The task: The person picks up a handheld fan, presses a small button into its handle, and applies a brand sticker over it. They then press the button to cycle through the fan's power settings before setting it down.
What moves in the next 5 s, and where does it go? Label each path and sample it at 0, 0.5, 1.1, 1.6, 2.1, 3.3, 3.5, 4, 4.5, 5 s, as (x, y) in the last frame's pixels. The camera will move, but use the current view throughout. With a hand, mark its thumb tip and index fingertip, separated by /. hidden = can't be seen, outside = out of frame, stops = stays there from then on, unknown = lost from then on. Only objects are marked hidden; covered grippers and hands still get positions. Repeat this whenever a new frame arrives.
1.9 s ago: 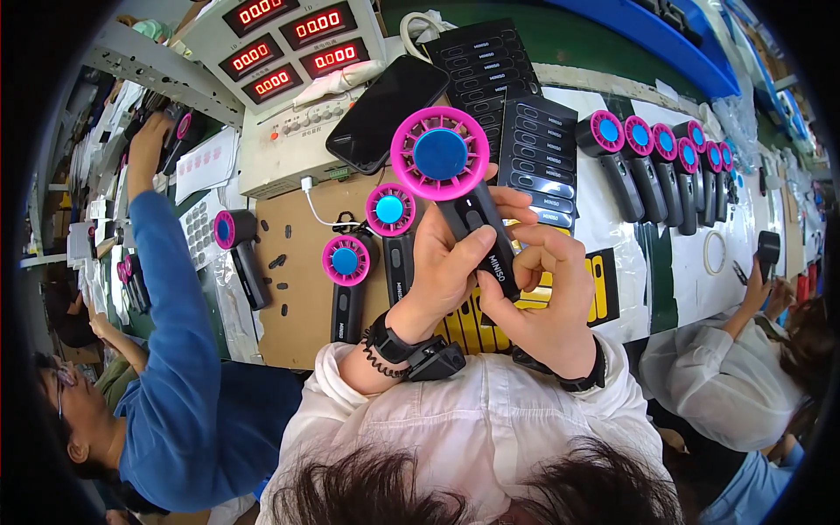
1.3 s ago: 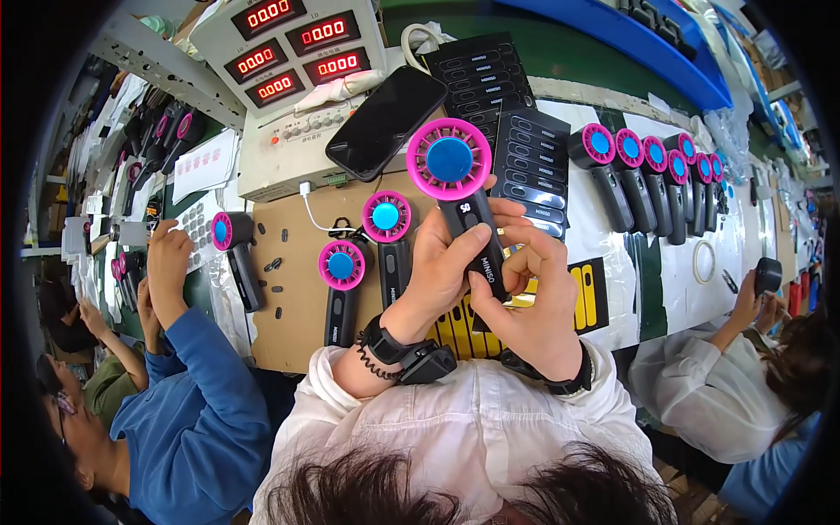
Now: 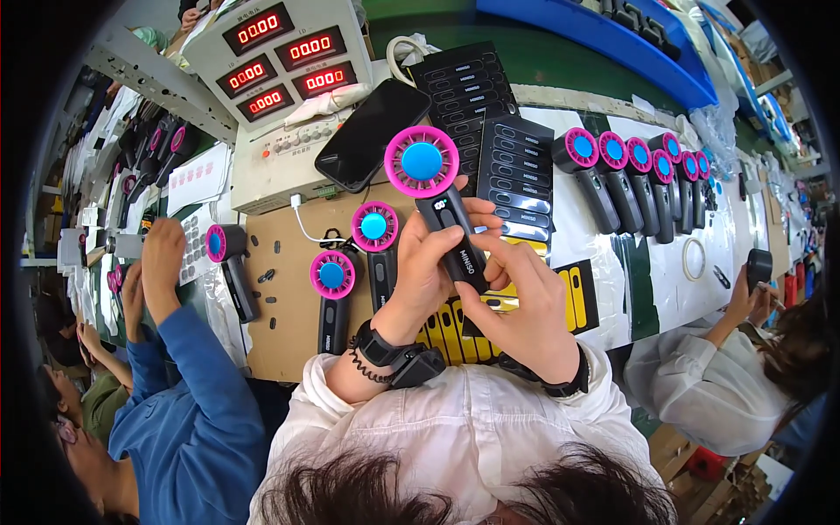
pink and black handheld fan: (440, 206) (437, 203) (445, 203) (445, 203) (448, 203) (467, 223) stops
left hand: (460, 224)/(463, 179) (442, 241)/(457, 177) (440, 256)/(473, 182) unknown
right hand: (471, 285)/(482, 243) (468, 296)/(481, 270) (457, 307)/(500, 275) (457, 308)/(503, 266) (462, 304)/(504, 263) (478, 239)/(497, 166) (481, 242)/(497, 167) (486, 245)/(501, 166) (481, 263)/(505, 166) (487, 279)/(509, 174)

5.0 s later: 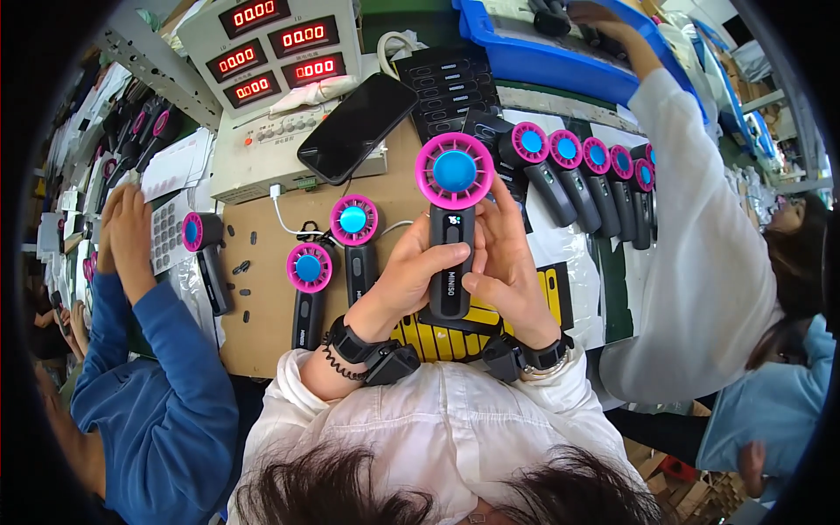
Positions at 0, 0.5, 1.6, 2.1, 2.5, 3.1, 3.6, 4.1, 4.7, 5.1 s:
pink and black handheld fan: (453, 220) (459, 227) (467, 221) (457, 213) (440, 229) (419, 227) (421, 224) (411, 216) stops
left hand: (467, 245)/(475, 216) (479, 263)/(475, 222) (461, 227)/(478, 217) (471, 237)/(484, 230) (458, 273)/(474, 221) (432, 257)/(453, 207) (433, 252)/(456, 207) (412, 230)/(444, 204) (419, 236)/(442, 205) (425, 237)/(445, 209)
right hand: (466, 277)/(492, 175) (474, 254)/(496, 165) (456, 256)/(507, 167) (445, 314)/(500, 191) (479, 330)/(499, 197) (502, 301)/(507, 193) (501, 296)/(502, 193) (499, 286)/(501, 196) (495, 287)/(497, 200) (499, 280)/(498, 199)

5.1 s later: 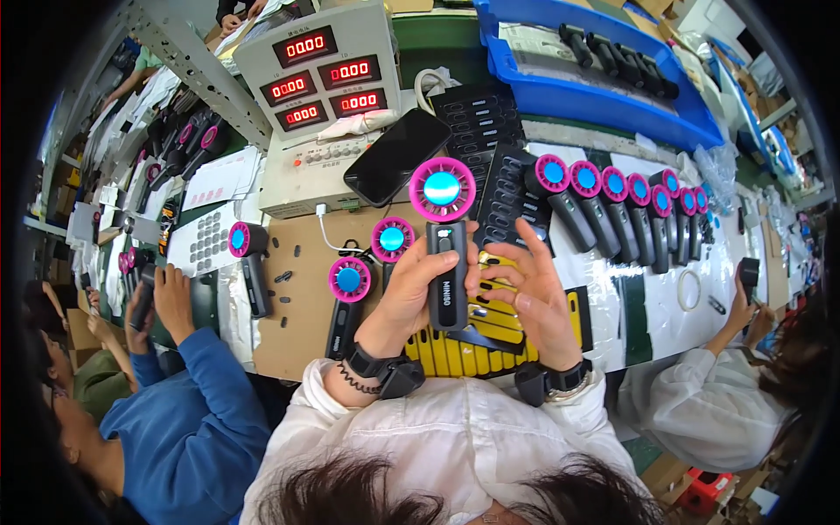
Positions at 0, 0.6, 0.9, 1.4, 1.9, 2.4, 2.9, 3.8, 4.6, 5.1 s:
pink and black handheld fan: (445, 235) (442, 234) (423, 229) (308, 275) (296, 269) stops
pink and black handheld fan: (559, 201) (559, 201) (559, 201) (559, 201) (559, 202) (551, 234) (510, 267) (513, 263) (516, 278) (511, 266)
small dark oval button: hidden hidden hidden hidden hidden hidden hidden (456, 283) (543, 286) (538, 290)
left hand: (454, 255)/(473, 232) (449, 251)/(470, 226) (431, 252)/(441, 225) (322, 286)/(298, 266) (309, 285)/(284, 260) (416, 302)/(413, 286) (401, 306)/(401, 280) (440, 299)/(440, 278) (511, 309)/(506, 279) (512, 309)/(499, 260)
right hand: (518, 295)/(521, 225) (509, 296)/(510, 228) (525, 292)/(522, 225) (548, 289)/(546, 233) (575, 236)/(585, 202) (556, 271)/(572, 219) (496, 283)/(494, 246) (463, 286)/(451, 271) (549, 288)/(542, 276) (544, 293)/(536, 277)

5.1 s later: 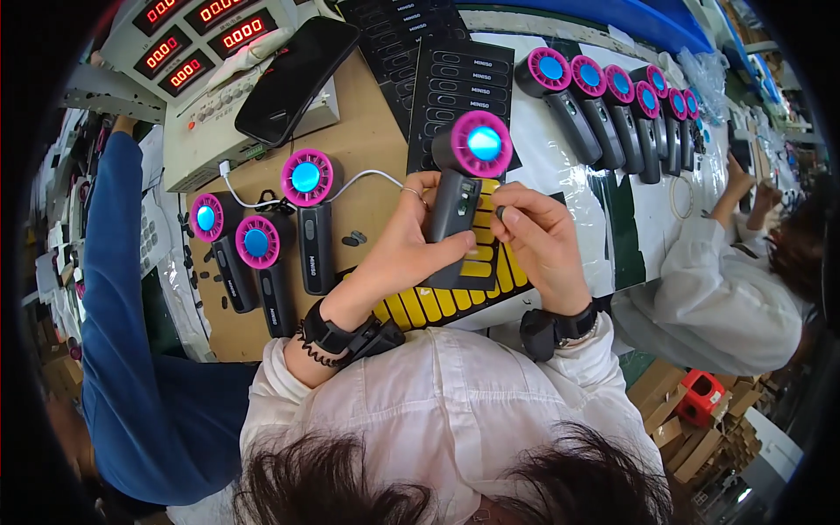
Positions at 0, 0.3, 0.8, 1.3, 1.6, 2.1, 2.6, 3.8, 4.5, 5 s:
pink and black handheld fan: (461, 185) (447, 188) (428, 186) (429, 184) (428, 185) (427, 181) (423, 179) (424, 185) (384, 169) (406, 156)
small dark oval button: (501, 213) (491, 212) (450, 228) (435, 219) (428, 214) (427, 208) (423, 204) (422, 215) (388, 184) (407, 172)
left hand: (471, 239)/(447, 177) (452, 247)/(441, 171) (434, 245)/(419, 165) (436, 235)/(419, 173) (436, 230)/(425, 170) (422, 218)/(425, 169) (416, 208)/(426, 168) (399, 196)/(419, 179) (373, 163)/(381, 168) (391, 144)/(398, 160)
right hand: (510, 215)/(496, 195) (510, 220)/(502, 190) (483, 225)/(470, 216) (464, 218)/(453, 204) (461, 212)/(444, 194) (475, 207)/(449, 187) (480, 209)/(444, 179) (428, 206)/(474, 96) (502, 205)/(506, 165) (472, 186)/(464, 161)

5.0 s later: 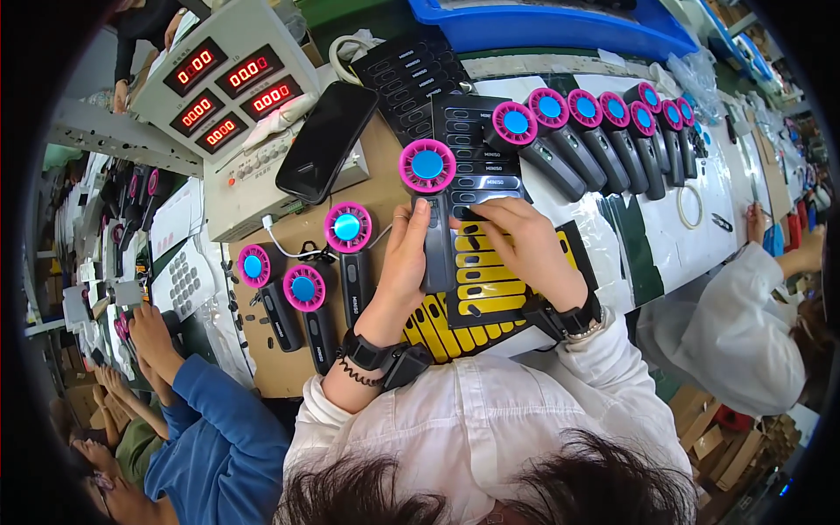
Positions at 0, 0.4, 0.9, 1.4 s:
left hand: (418, 197)/(426, 210) (419, 201)/(433, 214) (409, 212)/(427, 222) (405, 210)/(422, 221)
right hand: (493, 227)/(483, 206) (486, 228)/(483, 215) (478, 233)/(478, 223) (496, 209)/(495, 209)

